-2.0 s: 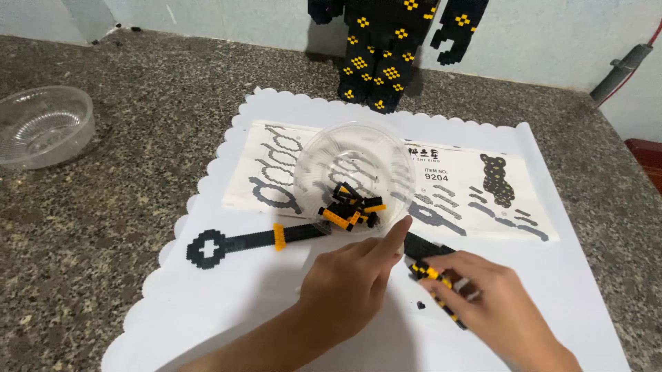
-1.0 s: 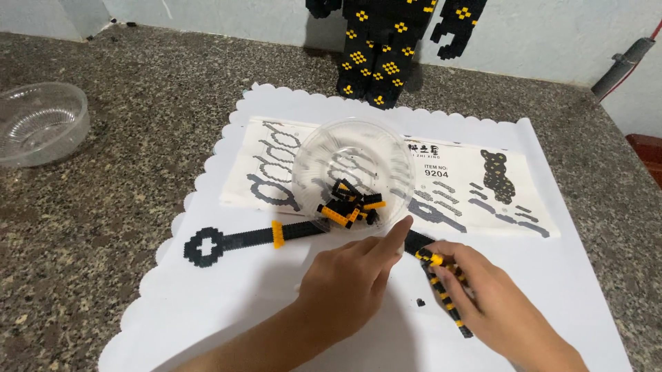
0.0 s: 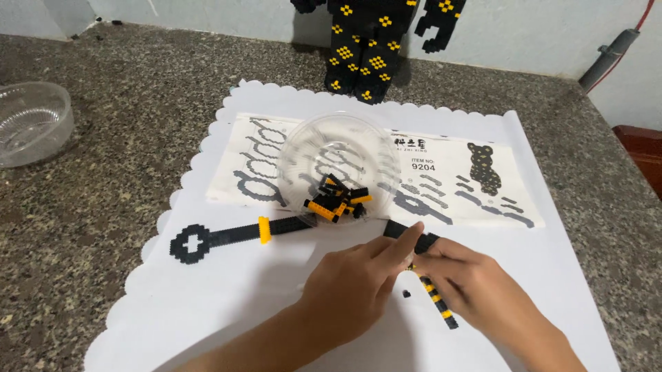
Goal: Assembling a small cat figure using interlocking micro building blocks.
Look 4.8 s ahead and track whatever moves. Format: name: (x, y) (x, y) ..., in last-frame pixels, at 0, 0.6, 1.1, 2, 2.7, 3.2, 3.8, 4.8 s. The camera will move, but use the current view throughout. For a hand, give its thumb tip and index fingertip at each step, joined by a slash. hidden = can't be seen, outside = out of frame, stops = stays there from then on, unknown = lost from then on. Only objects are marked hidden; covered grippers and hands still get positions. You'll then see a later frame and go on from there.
short black-and-yellow striped block section: hidden (411, 266) (410, 266) (408, 264) (408, 258) (429, 252) (438, 267) (445, 268)
long black-and-yellow striped block strip: (434, 297) (434, 297) (434, 297) (434, 297) (440, 290) (441, 286) (438, 288) (417, 295)
left hand: (392, 274)/(417, 227) (390, 278)/(419, 229) (392, 273)/(414, 224) (377, 265)/(409, 221) (409, 266)/(410, 248) (382, 251)/(398, 239) (415, 278)/(410, 246) (409, 268)/(413, 248)
right hand: (429, 273)/(403, 269) (431, 274)/(404, 264) (429, 274)/(408, 266) (431, 272)/(407, 263) (424, 261)/(412, 235) (434, 262)/(424, 240) (439, 266)/(424, 241) (439, 263)/(432, 230)

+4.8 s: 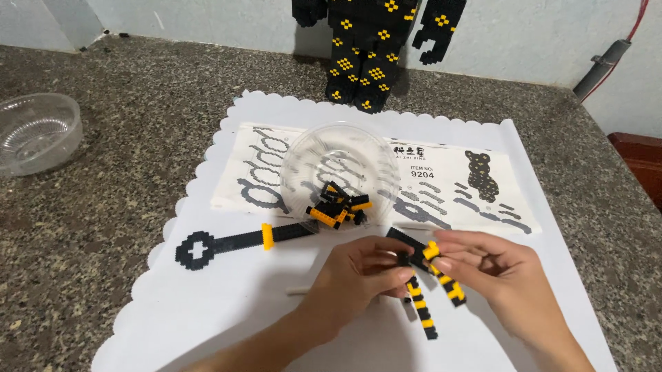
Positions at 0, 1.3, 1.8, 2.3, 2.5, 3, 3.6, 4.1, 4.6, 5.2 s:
short black-and-yellow striped block section: (445, 274) (429, 276) (425, 270) (427, 270) (426, 270) (424, 269) (421, 272) (419, 271) stops
long black-and-yellow striped block strip: (418, 301) (420, 295) (418, 286) (422, 285) (421, 285) (420, 286) (412, 276) (409, 274) stops
left hand: (410, 273)/(413, 254) (410, 278)/(417, 250) (409, 273)/(407, 241) (408, 273)/(408, 242) (408, 274)/(407, 244) (409, 274)/(407, 244) (400, 261)/(394, 233) stops
right hand: (439, 269)/(432, 236) (432, 269)/(424, 239) (438, 268)/(419, 243) (436, 274)/(417, 244) (437, 278)/(419, 244) (434, 277)/(418, 241) (432, 280)/(419, 247) (431, 282)/(420, 250) (430, 280)/(417, 252) (426, 282)/(417, 253)

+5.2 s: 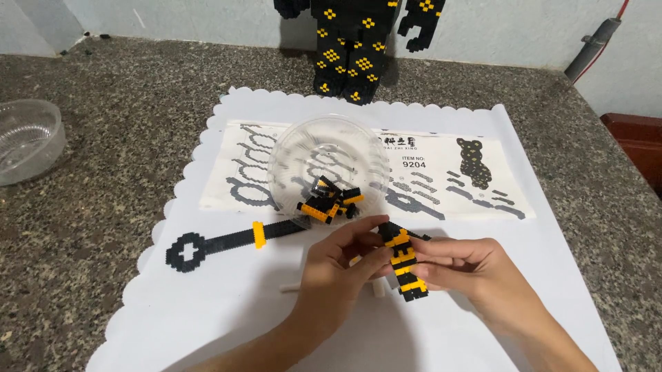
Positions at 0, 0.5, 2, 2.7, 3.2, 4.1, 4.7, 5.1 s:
short black-and-yellow striped block section: (407, 263) (405, 262) (397, 260) (404, 268) (404, 268) (402, 270) (410, 248) (401, 253)
long black-and-yellow striped block strip: (399, 267) (398, 264) hidden (405, 240) (418, 243) (383, 235) (389, 252) (388, 256)
left hand: (388, 251)/(386, 219) (388, 249)/(385, 216) (374, 268)/(382, 260) (413, 327)/(414, 321) (356, 256)/(371, 236) (368, 239)/(373, 232) (381, 237)/(390, 220) (385, 239)/(395, 223)
right hand: (420, 272)/(411, 244) (417, 271)/(406, 243) (400, 272)/(401, 256) (418, 251)/(403, 238) (417, 247)/(401, 221) (424, 269)/(408, 257) (420, 252)/(409, 233) (409, 254)/(397, 236)

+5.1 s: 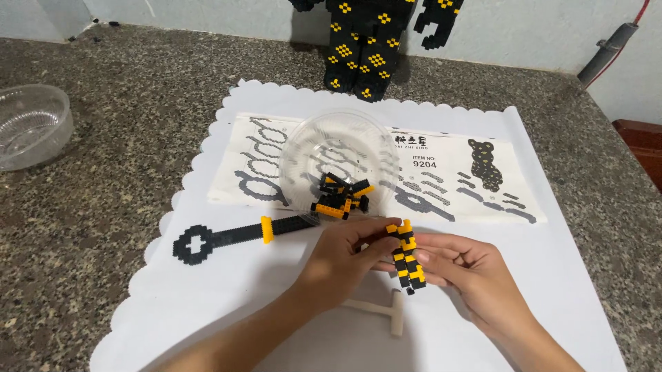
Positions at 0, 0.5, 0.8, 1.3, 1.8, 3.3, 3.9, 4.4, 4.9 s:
short black-and-yellow striped block section: (412, 254) (409, 255) (406, 260) (404, 267) (416, 241) (413, 268) (403, 268) (424, 264) (421, 263)
long black-and-yellow striped block strip: (399, 257) (400, 259) (399, 262) (398, 270) (411, 244) (412, 269) (402, 271) (423, 268) (420, 267)
small white plastic hammer: (385, 310) (385, 310) (385, 310) (385, 310) (385, 310) (407, 250) (390, 213) (359, 232) hidden
left hand: (397, 240)/(406, 224) (398, 241)/(408, 228) (396, 246)/(406, 233) (396, 255)/(403, 241) (404, 246)/(400, 226) (396, 258)/(393, 262) (382, 234)/(384, 230) (346, 237)/(344, 238) (349, 245)/(353, 252)
right hand: (420, 256)/(407, 237) (418, 258)/(409, 236) (417, 264)/(409, 245) (414, 273)/(409, 257) (421, 269)/(414, 232) (406, 277)/(404, 272) (407, 276)/(400, 266) (430, 273)/(417, 254) (430, 273)/(424, 264)

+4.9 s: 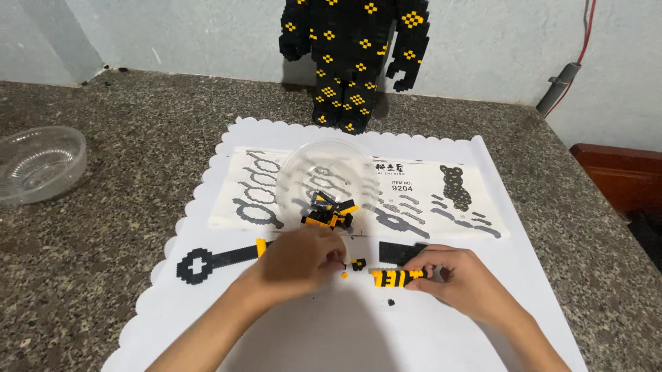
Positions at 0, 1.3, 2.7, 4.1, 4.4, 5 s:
left hand: (334, 262)/(337, 268) (366, 279)/(371, 269) (369, 269)/(378, 264) (372, 276)/(367, 284) (373, 276)/(381, 271) (337, 250)/(338, 252)
right hand: (407, 286)/(401, 277) (406, 285)/(395, 271) (385, 284)/(375, 271) stops

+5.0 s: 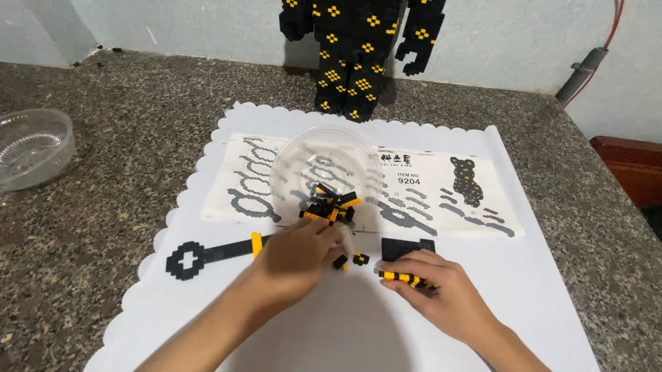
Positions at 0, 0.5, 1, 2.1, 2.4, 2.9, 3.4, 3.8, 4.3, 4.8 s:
short black-and-yellow striped block section: (405, 278) (408, 276) (408, 279) hidden hidden hidden hidden (392, 271) hidden hidden
small black block cluster with yellow center: (360, 258) (360, 258) (360, 258) (360, 258) (360, 258) (360, 258) (360, 258) (372, 266) (390, 276) (394, 283)
small black-and-yellow block piece: (340, 262) (342, 262) hidden (397, 274) (397, 274) (396, 279) (396, 283) (395, 287) (395, 282) (396, 278)
left hand: (338, 246)/(339, 247) (340, 262)/(342, 261) (355, 269)/(370, 254) (392, 277)/(391, 273) (388, 272)/(389, 267) (386, 296)/(405, 275) (391, 291)/(396, 292) (364, 249)/(373, 226) (398, 280)/(399, 259) (395, 280)/(394, 265)
right hand: (387, 285)/(378, 271) (392, 281)/(385, 266) (396, 280)/(395, 254) (394, 291)/(391, 283) (399, 283)/(393, 282) (402, 295)/(392, 293) (401, 294)/(399, 312) (400, 281)/(391, 294) (405, 281)/(388, 266) (409, 284)/(395, 270)

